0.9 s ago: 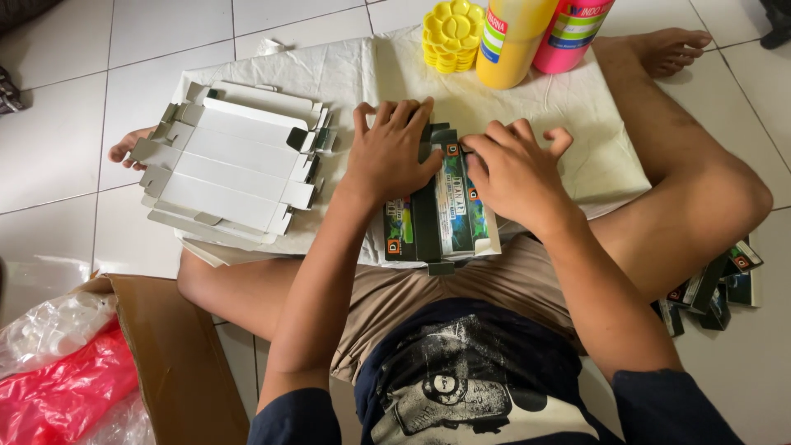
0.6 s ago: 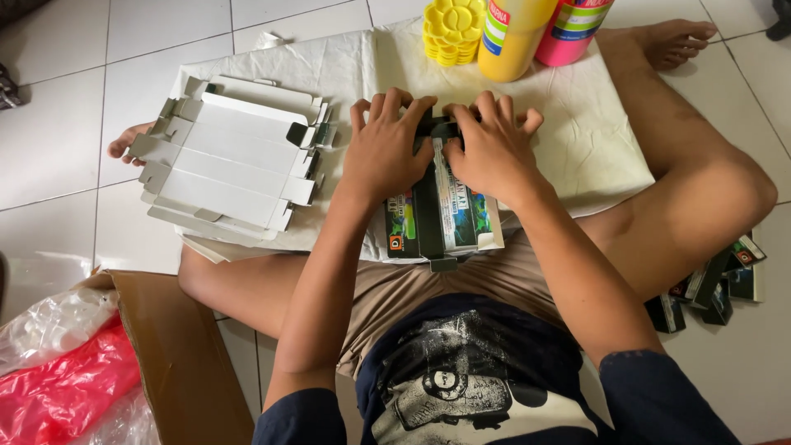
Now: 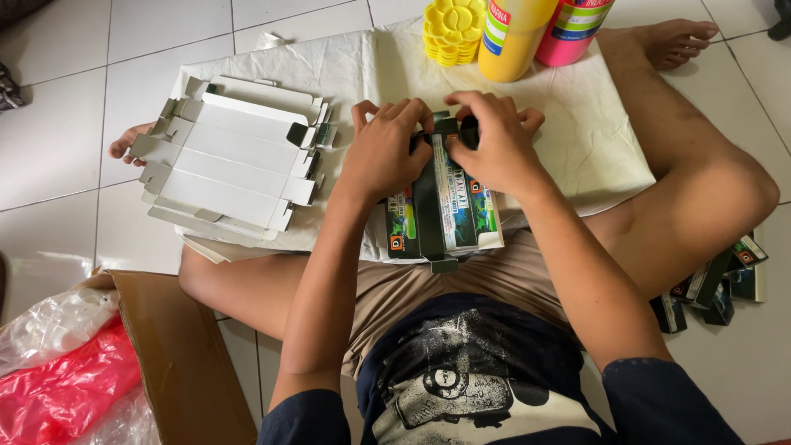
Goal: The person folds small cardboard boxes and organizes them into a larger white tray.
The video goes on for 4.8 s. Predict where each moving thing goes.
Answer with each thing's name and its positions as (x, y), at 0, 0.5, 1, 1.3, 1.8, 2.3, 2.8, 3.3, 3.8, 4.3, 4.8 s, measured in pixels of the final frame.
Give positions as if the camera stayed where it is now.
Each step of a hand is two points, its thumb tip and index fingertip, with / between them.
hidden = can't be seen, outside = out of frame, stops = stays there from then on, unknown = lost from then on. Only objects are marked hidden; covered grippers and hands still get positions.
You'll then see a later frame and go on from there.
left hand: (420, 146)/(425, 132) (419, 136)/(425, 109) (425, 149)/(433, 146) (430, 166)/(442, 146) (433, 167)/(446, 143) (436, 167)/(451, 137) (440, 165)/(454, 139) (443, 169)/(450, 135) (440, 168)/(445, 138) (438, 168)/(444, 139) (436, 159)/(432, 136)
right hand: (447, 143)/(449, 102) (453, 148)/(450, 139) (453, 160)/(459, 128) (459, 150)/(469, 121) (486, 136)/(473, 116) (483, 147)/(475, 137) (478, 160)/(467, 140) (477, 158)/(466, 129) (472, 167)/(458, 141) (471, 164)/(458, 141) (452, 159)/(447, 141)

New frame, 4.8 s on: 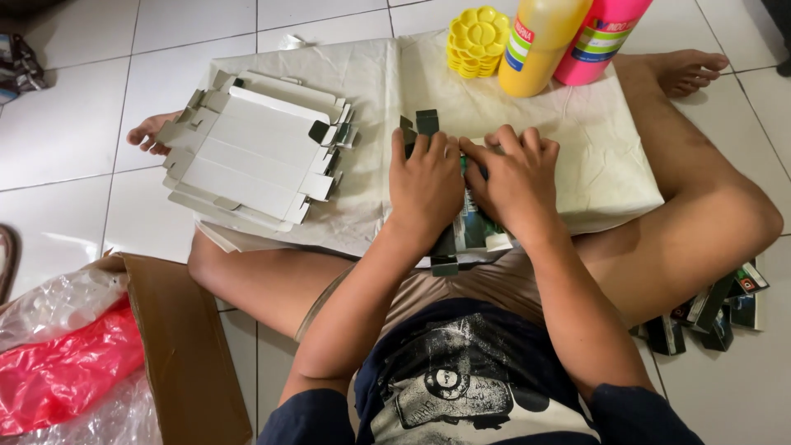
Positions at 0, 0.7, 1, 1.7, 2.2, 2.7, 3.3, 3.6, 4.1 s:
dark green printed cardboard box: (452, 199) (455, 218) (456, 218) (456, 221) (461, 211) stops
left hand: (452, 166)/(449, 143) (449, 191)/(448, 157) (448, 191)/(446, 157) (422, 168)/(436, 120) (421, 168)/(438, 165) (432, 192)/(443, 183) (431, 176)/(438, 160) (437, 183)/(432, 149) (433, 177)/(439, 155)
right hand: (468, 167)/(463, 149) (465, 186)/(462, 159) (468, 187)/(463, 162) (462, 187)/(463, 174) (472, 178)/(470, 153) (469, 175)/(455, 155) (449, 174)/(452, 156) (451, 175)/(450, 153) (443, 180)/(455, 158)

